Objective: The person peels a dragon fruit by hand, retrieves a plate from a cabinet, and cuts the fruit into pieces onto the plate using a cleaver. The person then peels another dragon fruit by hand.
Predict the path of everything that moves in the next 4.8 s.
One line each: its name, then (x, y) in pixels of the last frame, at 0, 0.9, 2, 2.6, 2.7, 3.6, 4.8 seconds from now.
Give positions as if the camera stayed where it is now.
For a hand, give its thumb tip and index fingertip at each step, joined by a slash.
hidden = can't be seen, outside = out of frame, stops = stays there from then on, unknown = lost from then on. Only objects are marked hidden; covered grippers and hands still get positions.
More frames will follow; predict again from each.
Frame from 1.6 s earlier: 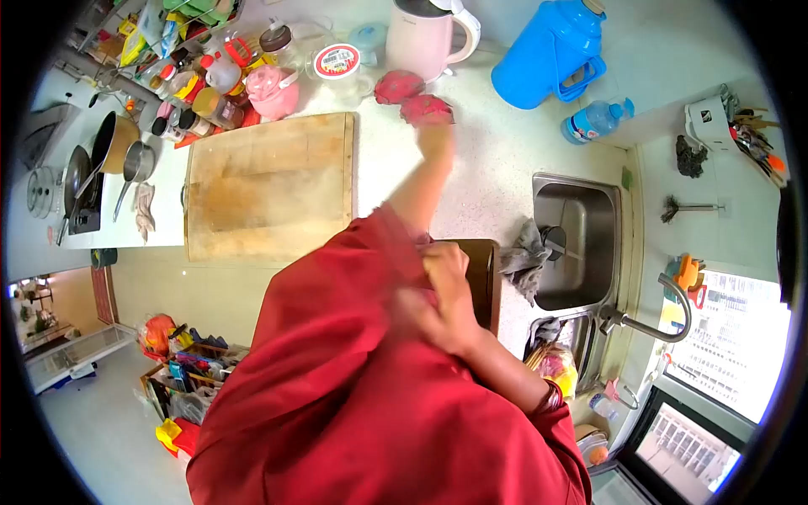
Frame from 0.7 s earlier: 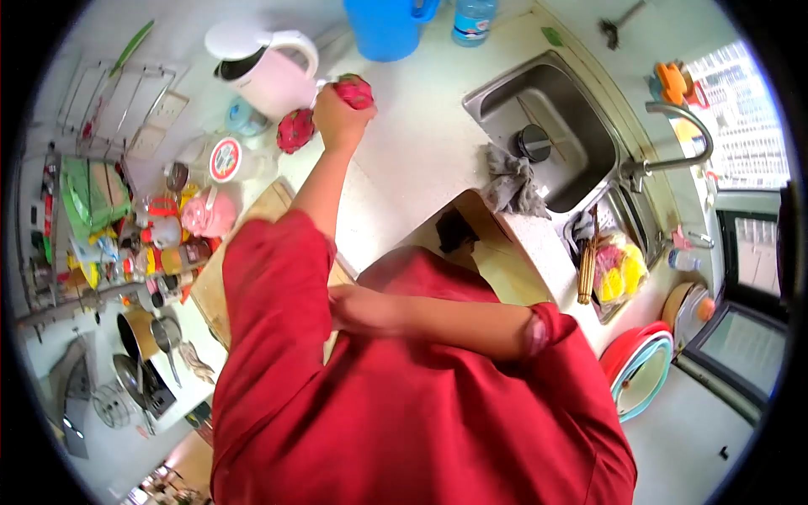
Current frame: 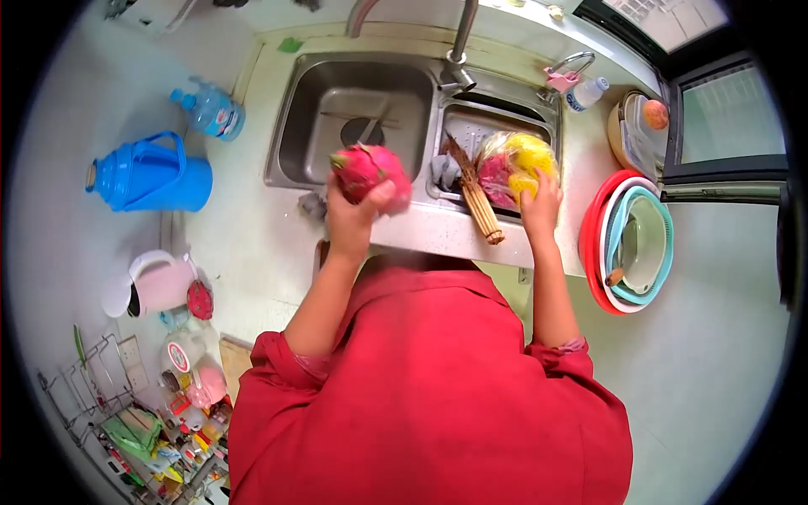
pink dragon fruit: (371, 175) (523, 170) (575, 196) (568, 205) (568, 208) (610, 217) (608, 231)
clear plastic bag with yellow foam nets: (515, 168) (536, 155) (536, 155) (531, 164) (530, 164) (533, 163) (523, 171)
left hand: (387, 184)/(363, 157) (524, 209)/(524, 140) (569, 194)/(572, 187) (526, 171)/(532, 160) (516, 165)/(523, 152) (504, 128)/(519, 129) (488, 175)/(501, 168)
right hand: (523, 188)/(524, 175) (544, 196)/(533, 176) (583, 205)/(565, 187) (581, 203)/(572, 190) (581, 206)/(570, 192) (644, 224)/(596, 184) (642, 235)/(603, 202)

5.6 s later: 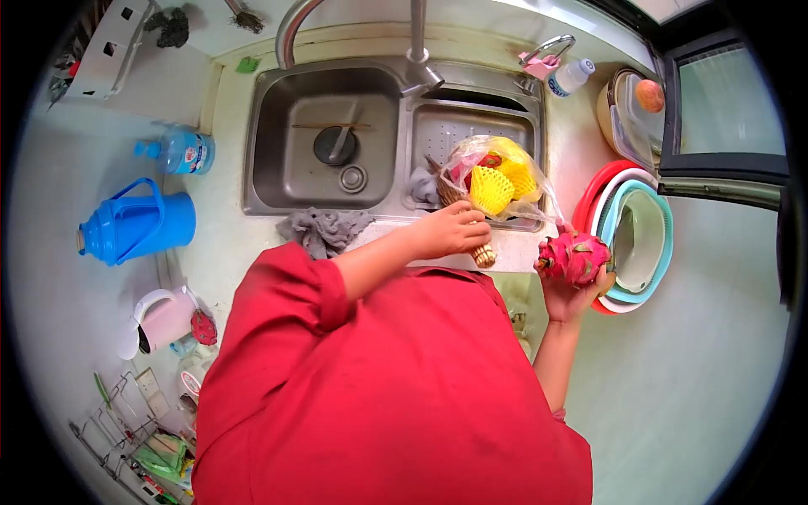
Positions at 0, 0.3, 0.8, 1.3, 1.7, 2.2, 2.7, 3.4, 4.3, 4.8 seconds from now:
pink dragon fruit: (573, 260) (568, 259) (552, 253) (546, 236) (194, 167) (183, 110) (181, 80) (181, 80) (165, 71) (168, 59)
bamboo pot brush: (462, 217) (352, 192) (234, 188) (187, 164) (153, 115) (147, 72) (141, 46) (138, 41) (136, 36) (142, 28)
left hand: (469, 244)/(485, 236) (362, 221)/(342, 193) (232, 182)/(226, 185) (178, 143)/(160, 142) (137, 92)/(152, 86) (136, 56)/(139, 61) (135, 40)/(136, 49) (131, 47)/(133, 53) stops
right hand: (608, 264)/(568, 225) (606, 265)/(566, 227) (589, 261)/(551, 220) (559, 247)/(567, 215) (198, 203)/(180, 144) (176, 132)/(180, 93) (175, 73)/(182, 75) (177, 85)/(183, 75) (164, 61)/(166, 68) (166, 42)/(170, 55)

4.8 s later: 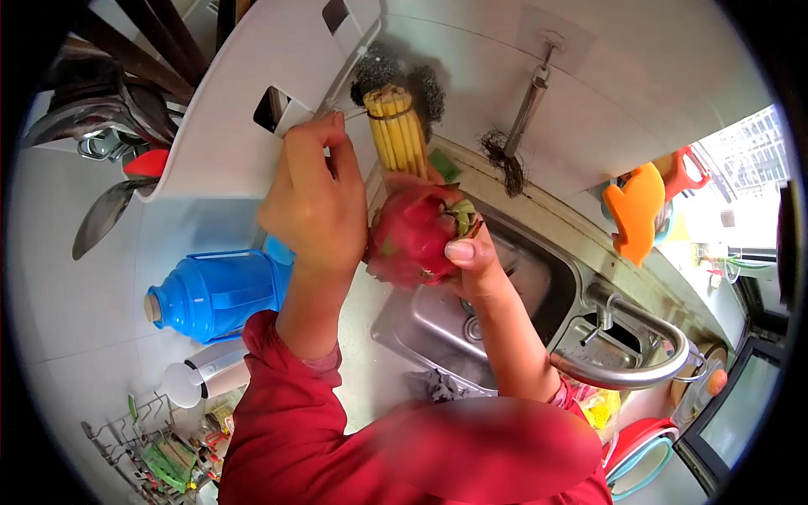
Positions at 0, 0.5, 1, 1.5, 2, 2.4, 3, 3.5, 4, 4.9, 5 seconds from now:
pink dragon fruit: (418, 235) (416, 233) (426, 247) (420, 227) (412, 234) (457, 323) (466, 403) (544, 452) (579, 485) (611, 487) (614, 492)
bamboo pot brush: (398, 135) (399, 136) (395, 145) (394, 131) (396, 161) (385, 147) (398, 165) (387, 153) stops
left hand: (333, 125)/(332, 133) (338, 133)/(338, 139) (340, 126)/(336, 137) (338, 122)/(336, 135) (360, 169)/(340, 135) (332, 114)/(351, 88) (338, 117)/(348, 103) (533, 457)/(523, 446) (569, 495)/(574, 485) (602, 486)/(597, 484) (606, 490)/(601, 488)
right hand: (455, 246)/(397, 174) (434, 246)/(401, 168) (457, 272)/(394, 196) (447, 238)/(403, 161) (425, 248)/(393, 191) (499, 353)/(436, 269) (496, 429)/(452, 352) (518, 468)/(565, 426) (557, 493)/(594, 467) (601, 495)/(627, 471) (601, 499)/(634, 474)

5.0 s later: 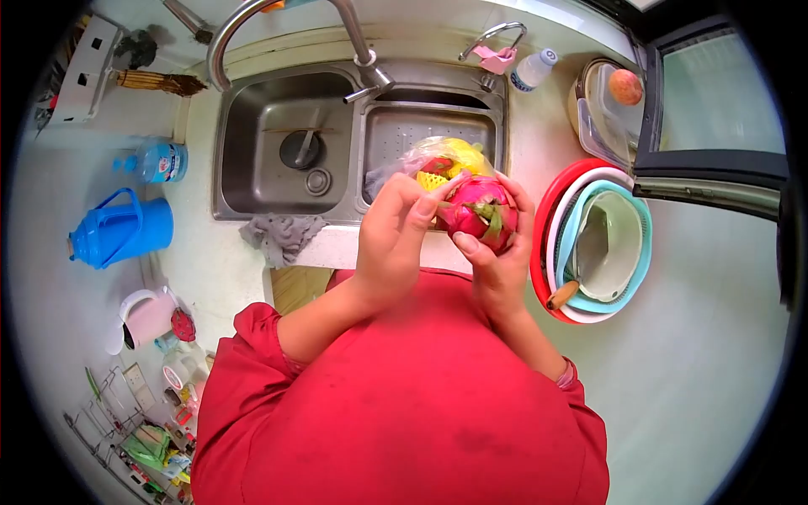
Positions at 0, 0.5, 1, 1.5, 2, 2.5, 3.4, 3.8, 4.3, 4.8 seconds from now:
pink dragon fruit: (480, 213) (476, 209) (470, 215) (483, 224) (506, 198) (490, 195) (478, 196) (468, 211) (466, 215) (480, 216)
left hand: (433, 202)/(431, 207) (458, 201)/(468, 176) (461, 199)/(464, 182) (396, 145)/(416, 145) (456, 203)/(466, 173) (465, 234)/(465, 219) (468, 227)/(454, 205) (460, 230)/(442, 228) (458, 220)/(441, 224) (416, 155)/(411, 181)
right hand: (457, 232)/(507, 176) (541, 180)/(485, 154) (504, 182)/(462, 170) (521, 202)/(467, 186) (551, 178)/(506, 162) (527, 175)/(498, 164) (505, 166)/(486, 154) (484, 180)/(460, 165) (488, 179)/(456, 172) (506, 177)/(465, 174)

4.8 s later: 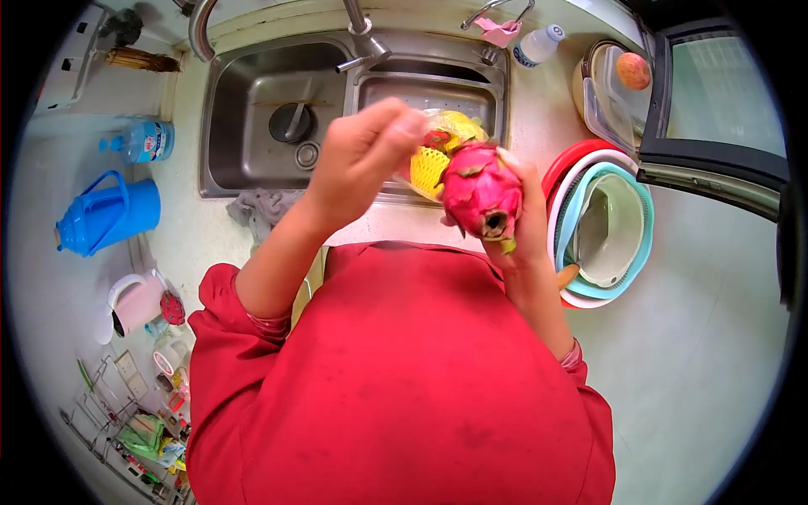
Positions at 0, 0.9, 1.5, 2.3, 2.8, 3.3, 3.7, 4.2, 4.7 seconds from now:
pink dragon fruit: (482, 192) (485, 186) (491, 198) (480, 191) (494, 191) (494, 186) (438, 176) (447, 197) (447, 190)
left hand: (414, 121)/(408, 150) (455, 204)/(496, 152) (452, 202)/(494, 158) (473, 216)/(483, 138) (468, 206)/(480, 151) (480, 186)/(491, 147) (482, 226)/(415, 129) (463, 254)/(428, 133) (444, 199)/(429, 149)
right hand: (512, 150)/(466, 146) (513, 155)/(494, 139) (522, 164)/(503, 151) (523, 161)/(494, 142) (530, 171)/(518, 144) (537, 170)/(507, 147) (493, 168)/(466, 138) (452, 214)/(462, 145) (452, 207)/(460, 160)

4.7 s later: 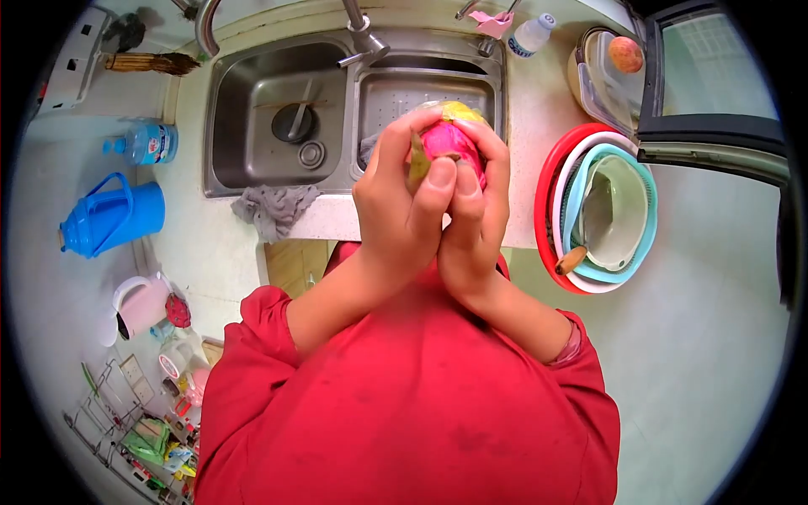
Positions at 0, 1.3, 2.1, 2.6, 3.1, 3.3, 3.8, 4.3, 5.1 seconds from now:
pink dragon fruit: (449, 157) (444, 167) (444, 162) (445, 167) (425, 168) (426, 171) (425, 165) (436, 171) (435, 184)
cleaver with wooden handle: (592, 217) (592, 217) (592, 217) (592, 217) (592, 217) (592, 217) (592, 217) (592, 217) (621, 224)
left hand: (447, 161)/(430, 119) (418, 146)/(435, 126) (414, 150)/(428, 121) (382, 126)/(431, 122) (458, 208)/(423, 121) (454, 214)/(432, 121) (446, 214)/(429, 128) (438, 165)/(441, 137) (453, 213)/(447, 168)
right hand: (455, 172)/(461, 131) (468, 156)/(444, 130) (485, 146)/(448, 122) (498, 144)/(449, 132) (493, 154)/(477, 142) (476, 181)/(471, 207) (459, 174)/(459, 188) (609, 189)/(609, 193) (609, 292)/(641, 253)

